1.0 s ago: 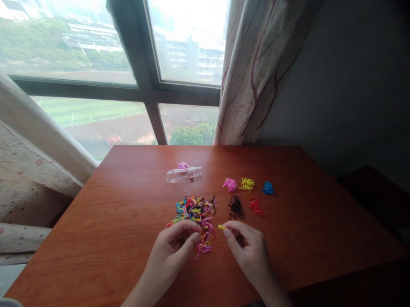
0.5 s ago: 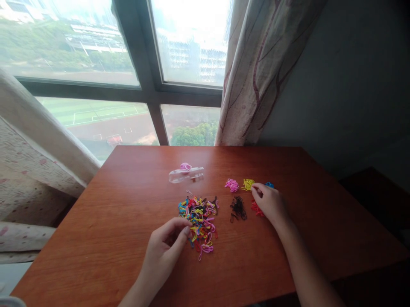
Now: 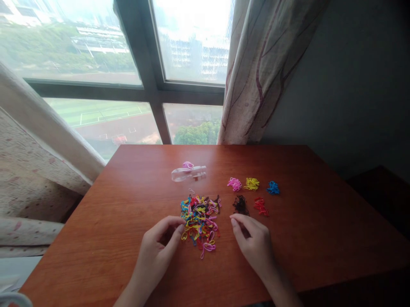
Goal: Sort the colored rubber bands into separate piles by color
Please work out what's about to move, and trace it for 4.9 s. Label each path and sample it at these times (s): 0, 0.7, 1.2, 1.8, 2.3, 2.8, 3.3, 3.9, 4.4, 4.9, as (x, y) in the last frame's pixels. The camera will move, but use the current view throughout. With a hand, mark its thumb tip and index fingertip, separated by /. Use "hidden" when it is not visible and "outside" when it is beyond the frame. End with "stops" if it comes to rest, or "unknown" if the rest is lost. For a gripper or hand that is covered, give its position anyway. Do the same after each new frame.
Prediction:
yellow rubber band: (184, 237) (190, 236) (216, 242) (217, 244) (219, 239) (222, 241) (252, 193) (253, 188) hidden hidden
left hand: (184, 227)/(185, 229) (186, 241)/(189, 244) (215, 244)/(215, 249) (216, 244)/(213, 250) (216, 242)/(214, 249) (224, 243)/(221, 251) (211, 232)/(211, 236) (186, 231)/(190, 231) (192, 247)/(204, 248) (189, 246)/(199, 250)
right hand: (236, 221)/(229, 221) (232, 226)/(226, 226) (220, 246)/(215, 237) (218, 246)/(220, 253) (222, 240)/(219, 244) (223, 241)/(220, 244) (254, 194)/(253, 196) (258, 191)/(255, 191) (229, 230)/(224, 231) (230, 230)/(224, 230)

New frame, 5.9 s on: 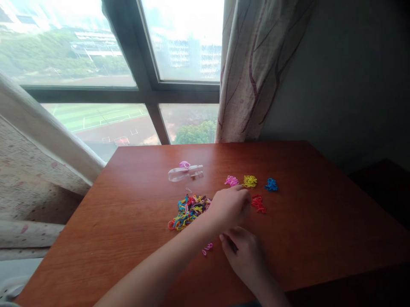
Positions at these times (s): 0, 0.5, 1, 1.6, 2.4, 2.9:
black rubber band: (219, 229) (242, 211) hidden hidden hidden hidden
left hand: (246, 204)/(248, 206) (238, 199)/(242, 201) (183, 216)/(186, 218) (178, 226)/(183, 227) stops
right hand: (225, 234)/(221, 241) (224, 235)/(219, 238) (222, 235)/(216, 238) (217, 235)/(210, 236) (215, 245)/(207, 246) (221, 244)/(218, 251)

